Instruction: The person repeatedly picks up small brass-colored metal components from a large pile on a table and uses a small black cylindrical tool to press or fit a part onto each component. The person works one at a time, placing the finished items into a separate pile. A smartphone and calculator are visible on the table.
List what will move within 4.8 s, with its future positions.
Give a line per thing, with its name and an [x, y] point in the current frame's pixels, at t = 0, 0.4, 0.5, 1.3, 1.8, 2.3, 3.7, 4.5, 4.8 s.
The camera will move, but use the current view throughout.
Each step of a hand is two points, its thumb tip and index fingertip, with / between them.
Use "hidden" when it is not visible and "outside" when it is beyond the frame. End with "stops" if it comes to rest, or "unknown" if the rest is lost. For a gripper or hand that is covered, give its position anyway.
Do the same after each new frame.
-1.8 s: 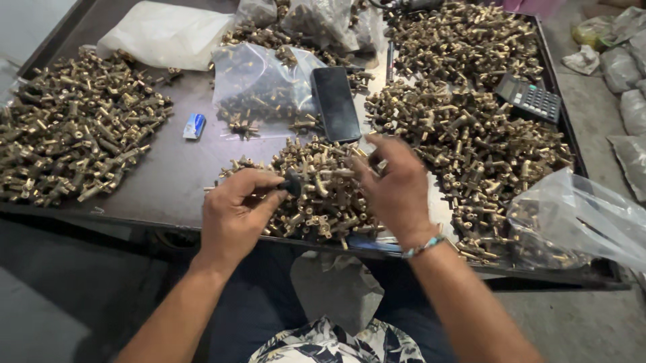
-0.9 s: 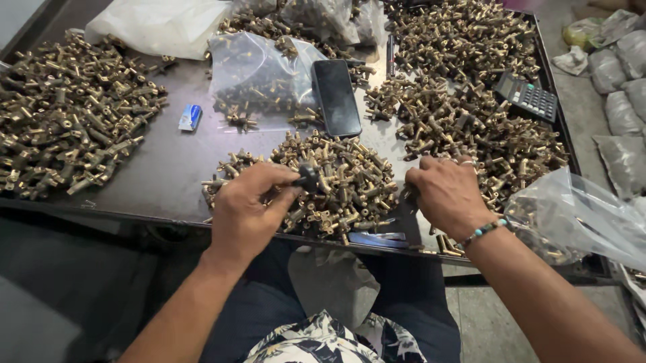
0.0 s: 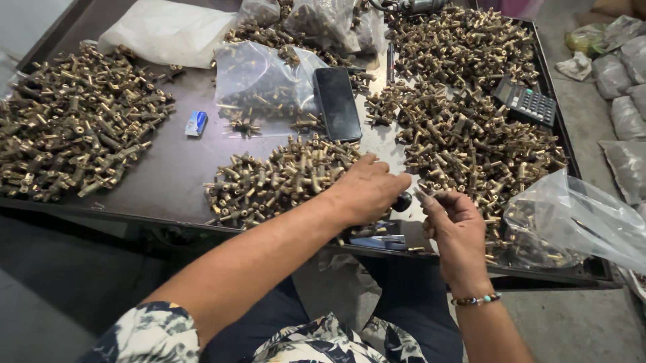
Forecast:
small black cylindrical tool: [402, 201] [385, 200] [387, 197] [373, 216] [366, 228] [366, 229] [357, 204] [370, 222] [361, 226]
small brass component: [426, 199] [418, 200] [416, 199] [397, 220] [382, 227] [382, 232] [393, 205] [387, 223] [377, 226]
left hand: [389, 194]/[399, 190] [377, 199]/[377, 189] [380, 197]/[380, 187] [358, 220]/[360, 210] [351, 232]/[354, 220] [344, 238]/[353, 227] [342, 214]/[344, 198] [352, 226]/[354, 213] [349, 228]/[353, 219]
right hand: [429, 200]/[432, 199] [424, 209]/[423, 196] [424, 207]/[426, 195] [406, 230]/[407, 217] [390, 240]/[388, 230] [390, 233]/[381, 230] [395, 215]/[395, 207] [391, 234]/[392, 220] [385, 238]/[387, 223]

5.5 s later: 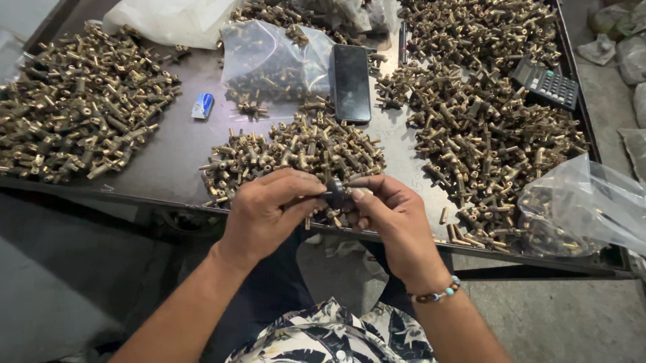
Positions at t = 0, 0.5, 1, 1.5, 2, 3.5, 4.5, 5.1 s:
small black cylindrical tool: [334, 195] [344, 202] [347, 202] [322, 192] [302, 184] [369, 209] [367, 229] [373, 232]
small brass component: [350, 194] [360, 200] [364, 199] [426, 177] hidden hidden hidden hidden
small brass component: hidden hidden hidden hidden hidden [389, 212] [384, 227] [390, 228]
left hand: [319, 205]/[318, 190] [329, 212]/[326, 197] [342, 220]/[335, 192] [297, 186]/[302, 179] [303, 200]/[304, 173] [352, 217]/[355, 200] [350, 232]/[350, 221] [350, 237]/[351, 225]
right hand: [360, 195]/[351, 189] [365, 197]/[357, 192] [375, 196]/[367, 191] [437, 177]/[432, 169] [427, 165]/[434, 150] [394, 222]/[394, 210] [391, 239]/[392, 225] [391, 232]/[387, 226]

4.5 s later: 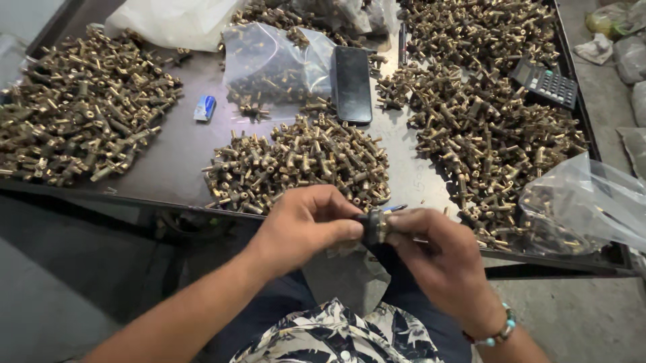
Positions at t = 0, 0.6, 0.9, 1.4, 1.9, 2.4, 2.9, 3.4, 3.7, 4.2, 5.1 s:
small black cylindrical tool: [371, 228] [378, 230] [369, 226] [370, 203] [354, 203] [293, 156] [299, 165] [311, 170] [353, 182] [378, 199] [377, 216]
small brass component: [389, 226] [394, 226] [386, 225] [388, 199] [372, 199] [342, 154] hidden hidden hidden hidden hidden
small brass component: hidden hidden hidden hidden hidden hidden hidden hidden [430, 175] [400, 205] [394, 219]
left hand: [355, 231]/[355, 219] [355, 236]/[356, 223] [356, 227]/[357, 218] [356, 209]/[358, 193] [345, 206]/[345, 196] [283, 164]/[276, 156] [292, 173]/[285, 165] [303, 179]/[296, 169] [341, 191]/[341, 178] [363, 204]/[368, 190] [356, 223]/[357, 209]
right hand: [395, 238]/[396, 223] [396, 230]/[391, 225] [392, 232]/[391, 222] [390, 207]/[386, 206] [376, 202]/[373, 199] [346, 173]/[341, 150] [445, 171]/[463, 158] [438, 159]/[455, 152] [434, 187]/[438, 171] [403, 213]/[400, 200] [394, 227]/[392, 211]

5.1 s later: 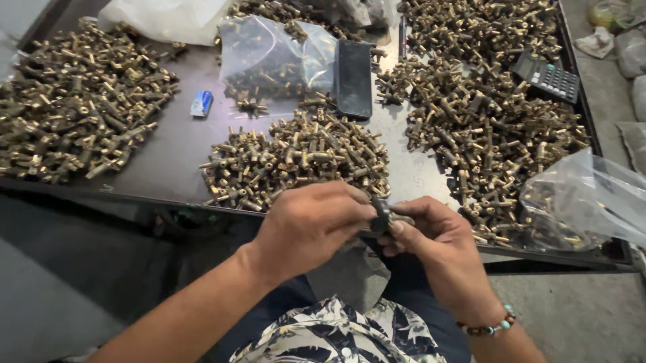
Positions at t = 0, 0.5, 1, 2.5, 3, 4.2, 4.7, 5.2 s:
small black cylindrical tool: [378, 217] [376, 224] [300, 173] [389, 207] [382, 215] [353, 207] [381, 196] [382, 208]
small brass component: [396, 219] [393, 221] [328, 155] hidden hidden hidden hidden hidden
small brass component: hidden hidden hidden hidden hidden [446, 159] [408, 200] [399, 211]
left hand: [358, 223]/[359, 210] [351, 229]/[359, 219] [290, 183]/[285, 175] [370, 217]/[374, 199] [365, 220]/[370, 206] [340, 213]/[340, 200] [365, 203]/[368, 188] [366, 211]/[370, 198]
right hand: [396, 227]/[393, 211] [401, 220]/[390, 218] [351, 180]/[360, 137] [421, 214]/[408, 212] [406, 223]/[396, 220] [441, 168]/[453, 163] [414, 213]/[413, 198] [407, 225]/[403, 211]

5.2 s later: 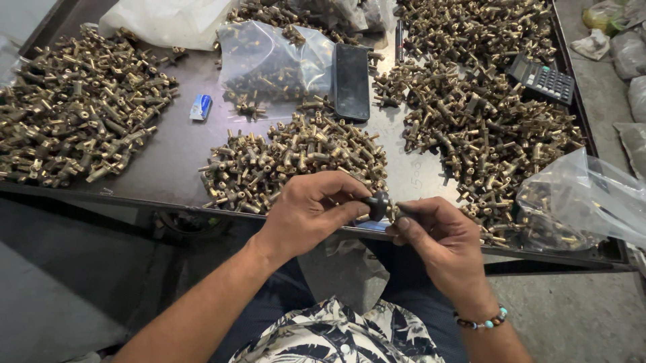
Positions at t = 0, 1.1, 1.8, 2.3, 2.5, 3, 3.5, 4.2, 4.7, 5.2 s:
small black cylindrical tool: [378, 207] [368, 223] [331, 191] [344, 194] [348, 204] [357, 209] [360, 187] [368, 206] [358, 208] [303, 165]
small brass component: [396, 210] [385, 224] [359, 194] hidden hidden hidden hidden hidden hidden hidden
small brass component: hidden hidden hidden hidden hidden [422, 156] [405, 178] [387, 206] [375, 207] [343, 145]
left hand: [362, 209]/[366, 197] [355, 227]/[358, 214] [317, 199]/[316, 187] [332, 204]/[333, 191] [336, 208]/[337, 194] [346, 219]/[345, 204] [346, 197]/[347, 183] [354, 208]/[357, 192] [342, 213]/[346, 201] [292, 175]/[289, 162]
right hand: [403, 223]/[400, 209] [388, 232]/[383, 221] [361, 206]/[367, 189] [435, 142]/[444, 130] [423, 129]/[409, 120] [420, 166]/[431, 153] [414, 183]/[410, 174] [392, 216]/[391, 201] [385, 209]/[376, 207] [341, 152]/[343, 140]

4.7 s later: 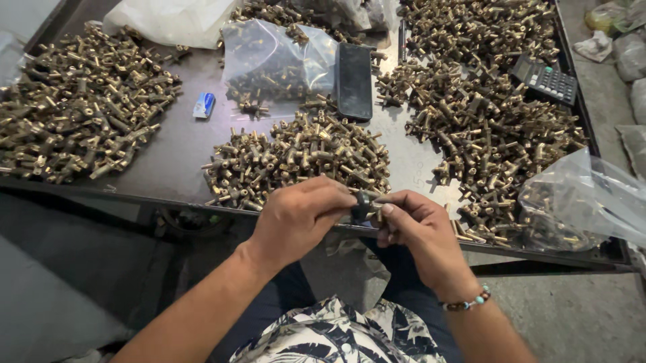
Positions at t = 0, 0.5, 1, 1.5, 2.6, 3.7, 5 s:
small black cylindrical tool: [360, 207] [306, 163] [315, 169] [333, 178] [372, 198] [327, 172] [370, 178]
small brass component: [378, 206] [346, 143] hidden hidden hidden hidden hidden
small brass component: hidden hidden hidden [422, 163] [392, 200] [345, 173] hidden
left hand: [344, 211]/[349, 199] [295, 173]/[292, 161] [305, 179]/[301, 166] [324, 189]/[323, 176] [359, 200]/[366, 185] [315, 181]/[312, 167] [356, 187]/[357, 172]
right hand: [387, 208]/[378, 205] [343, 151]/[346, 138] [440, 164]/[440, 151] [424, 172]/[429, 164] [392, 213]/[389, 195] [343, 181]/[347, 161] [398, 198]/[394, 185]

